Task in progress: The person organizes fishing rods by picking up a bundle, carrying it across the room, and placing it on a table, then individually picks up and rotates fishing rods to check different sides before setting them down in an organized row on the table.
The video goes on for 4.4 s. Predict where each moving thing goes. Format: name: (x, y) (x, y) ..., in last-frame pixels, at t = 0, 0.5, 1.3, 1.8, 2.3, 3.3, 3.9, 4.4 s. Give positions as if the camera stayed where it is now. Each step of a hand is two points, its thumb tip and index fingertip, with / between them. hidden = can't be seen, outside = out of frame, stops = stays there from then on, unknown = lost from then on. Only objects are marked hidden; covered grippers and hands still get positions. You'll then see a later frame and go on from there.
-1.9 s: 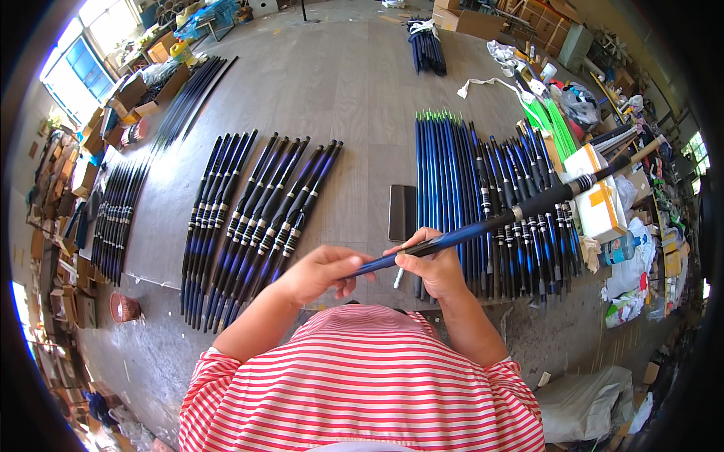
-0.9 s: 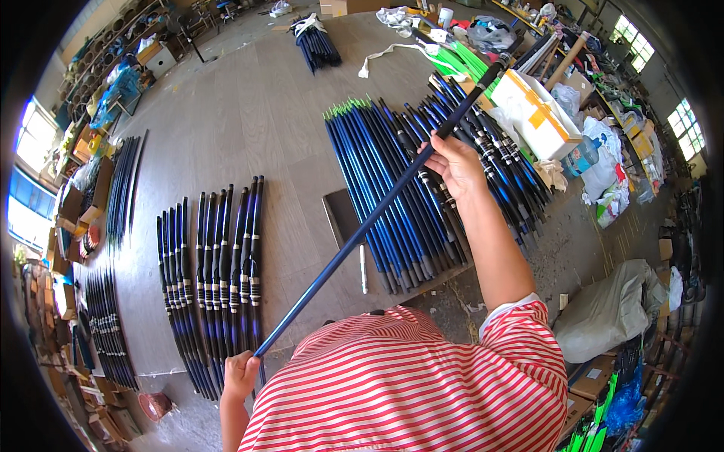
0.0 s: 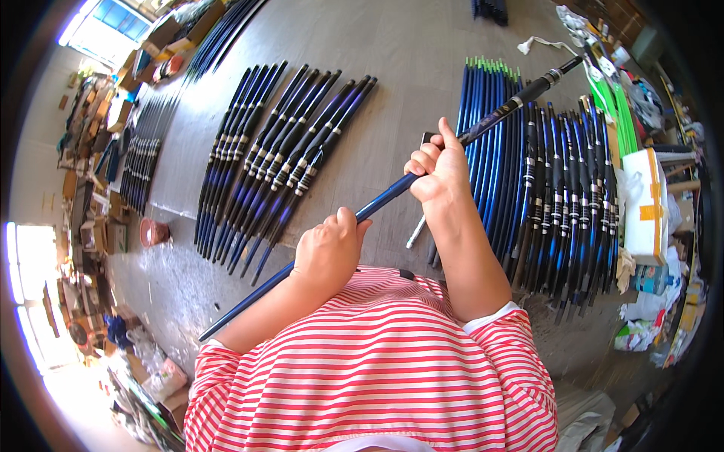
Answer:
blue and black telescopic fishing rod: (424, 169) (439, 159) (362, 156) (354, 158) stops
black fishing rod handle with silver bands: hidden hidden hidden hidden hidden (529, 178) (452, 92) (230, 93)
bunch of black and purple fishing rods: (285, 158) (285, 158) (285, 158) (276, 165) (283, 160) (268, 158) stops
left hand: (365, 225)/(343, 231) (355, 263)/(347, 291) (322, 236)/(313, 243) (307, 216)/(295, 199) (327, 171)/(312, 146) (318, 171)/(307, 148) (419, 248)/(432, 208) (399, 249)/(393, 218)
right hand: (445, 120)/(440, 142) (431, 133)/(438, 172) (444, 216)/(441, 218) (443, 253)/(439, 254) (434, 269)/(430, 269) (510, 251)/(523, 247) (475, 232)/(444, 223) (434, 236)/(416, 230)

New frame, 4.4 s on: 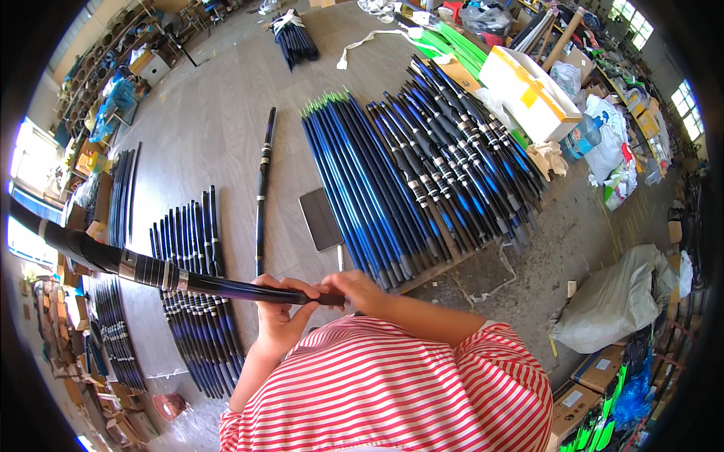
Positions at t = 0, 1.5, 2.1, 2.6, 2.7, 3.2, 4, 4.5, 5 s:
black fishing rod handle with silver bands: (136, 267) (75, 318) (68, 315) (55, 301) (56, 302) (49, 305) (232, 245) (268, 270) (346, 223)
blue rod insert with green tip: hidden (264, 275) (262, 272) (256, 270) (255, 270) (261, 272) (158, 218) (203, 258) (276, 246)
left hand: (313, 305)/(285, 287) (95, 296)/(93, 294) (98, 295)/(91, 294) (107, 290)/(95, 286) (107, 289)/(94, 286) (105, 295)/(88, 286) (313, 296)/(314, 273) (135, 266)/(144, 244) (217, 269)/(221, 256)
right hand: (335, 276)/(323, 281) (426, 282)/(439, 284) (425, 285)/(441, 287) (424, 288)/(440, 290) (423, 290)/(439, 290) (442, 287)/(435, 291) (357, 263)/(336, 270) (423, 266)/(420, 265) (411, 195)/(393, 180)

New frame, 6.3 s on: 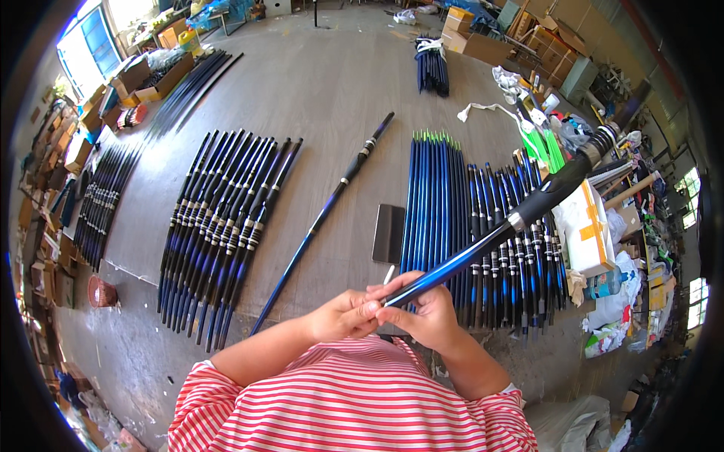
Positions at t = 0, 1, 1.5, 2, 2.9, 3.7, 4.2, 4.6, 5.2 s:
black fishing rod handle with silver bands: (554, 192) (531, 161) (512, 150) (499, 146) (349, 167) (352, 166) (318, 139) (328, 146) (329, 146)
blue rod insert with green tip: (464, 258) (403, 283) (337, 290) (322, 321) (279, 294) (277, 294) (273, 248) (274, 248) (263, 286)
left hand: (377, 304)/(372, 329) (286, 373)/(285, 365) (246, 366)/(230, 351) (229, 383)/(242, 399) (240, 335)/(236, 343) (305, 264)/(294, 258) (288, 235)/(279, 237) (286, 235)/(277, 233) (286, 284)/(285, 274)
right hand: (379, 315)/(383, 292) (496, 191)/(493, 187) (472, 174)/(460, 183) (477, 179)/(452, 195) (372, 265)/(368, 264) (434, 320)/(426, 321) (454, 340)/(445, 339) (455, 330)/(448, 330) (468, 307)/(471, 308)

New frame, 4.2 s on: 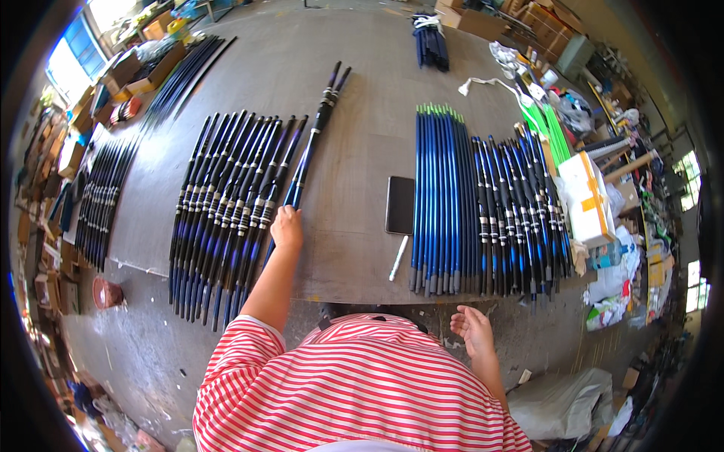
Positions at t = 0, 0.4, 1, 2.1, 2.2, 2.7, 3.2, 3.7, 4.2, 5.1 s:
blue rod insert with green tip: (285, 226) (286, 226) (279, 265) stops
black fishing rod handle with silver bands: (482, 207) (482, 207) (488, 215) (294, 183) (281, 179) (189, 222) (95, 200) (79, 201) (73, 203) (91, 161)
blue rod insert with green tip: hidden hidden hidden (497, 215) (497, 215) (481, 209) (437, 133) (330, 257) (326, 252) (322, 240)
left hand: (299, 211)/(290, 214) (297, 212)/(288, 210) (302, 260)/(301, 250) (409, 293)/(393, 267) (395, 297)/(377, 265) (342, 283)/(317, 258) (225, 219)/(187, 207) (133, 194)/(115, 193) (141, 202)/(119, 199) (179, 199)/(152, 186)
right hand: (469, 308)/(460, 308) (469, 299)/(462, 299) (479, 277)/(481, 278) (432, 267)/(409, 279) (441, 256)/(435, 262) (473, 268)/(479, 269) (490, 275)/(479, 288) (479, 292)/(487, 307) stops

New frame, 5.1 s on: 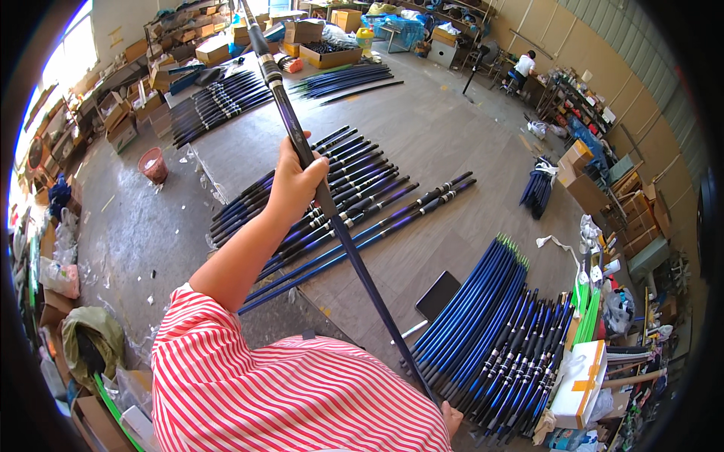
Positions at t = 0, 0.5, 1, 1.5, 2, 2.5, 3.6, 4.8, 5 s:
black fishing rod handle with silver bands: (271, 75) (296, 58) (443, 289) (439, 344) (441, 398) (472, 389) (584, 318) (546, 329) (559, 319)
blue rod insert with green tip: (364, 277) (365, 254) (454, 198) (409, 279) (373, 337) (399, 342) (487, 326) (436, 329) (442, 342)
left hand: (324, 161)/(308, 135) (363, 197)/(345, 161) (427, 353)/(438, 326) (370, 212)/(382, 209) (283, 210)/(328, 284) (353, 329)/(342, 336) (420, 321)/(422, 340) (369, 331)/(383, 298) (361, 346)/(351, 324)
right hand: (447, 403)/(445, 418) (442, 397)/(428, 407) (446, 368)/(425, 374) (484, 400)/(472, 411) (507, 419)/(499, 432) (585, 414)/(575, 405) (437, 337)/(450, 324) (517, 320)/(511, 323) (517, 315)/(508, 323)

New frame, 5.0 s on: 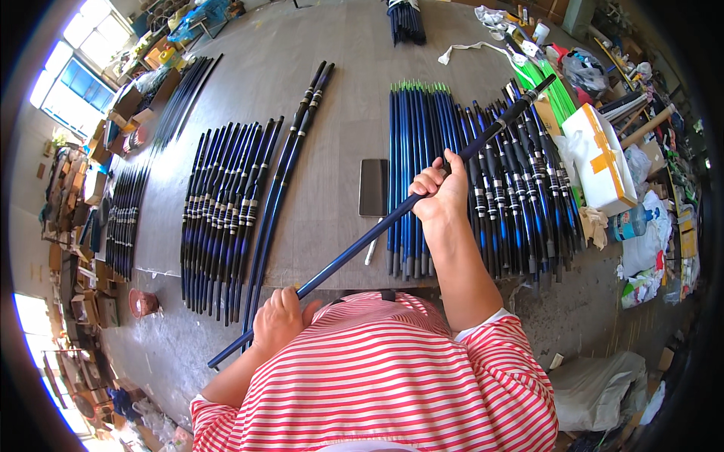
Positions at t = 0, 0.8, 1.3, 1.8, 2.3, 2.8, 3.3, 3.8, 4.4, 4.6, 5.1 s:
black fishing rod handle with silver bands: (509, 115) (391, 94) (323, 113) stops
blue rod insert with green tip: (339, 261) (308, 251) (282, 237) (284, 230) (282, 236) stops
black fishing rod handle with silver bands: hidden (473, 186) (473, 186) (473, 186) (481, 187) (476, 156) (251, 175) (167, 221) (146, 258) (140, 249) (83, 239)
blue rod insert with green tip: hidden hidden hidden hidden hidden hidden (470, 181) (470, 181) (473, 177) (474, 152) (330, 234)
left hand: (315, 303)/(290, 293) (292, 312)/(291, 327) (281, 277)/(275, 281) (283, 269)/(271, 270) (295, 281)/(287, 279) (304, 277)/(300, 273) (381, 273)/(380, 259) (298, 272)/(289, 258) (270, 273)/(259, 263) (260, 268)/(248, 258) (133, 238)/(132, 239)
right hand: (446, 149)/(442, 165) (362, 174)/(357, 176) (410, 269)/(412, 260) (447, 305)/(445, 303) (484, 269)/(493, 258) (465, 249)/(460, 259) (383, 258)/(360, 263) (470, 249)/(479, 247) (483, 242)/(484, 242) (490, 238)/(478, 246) (482, 267)/(484, 284)

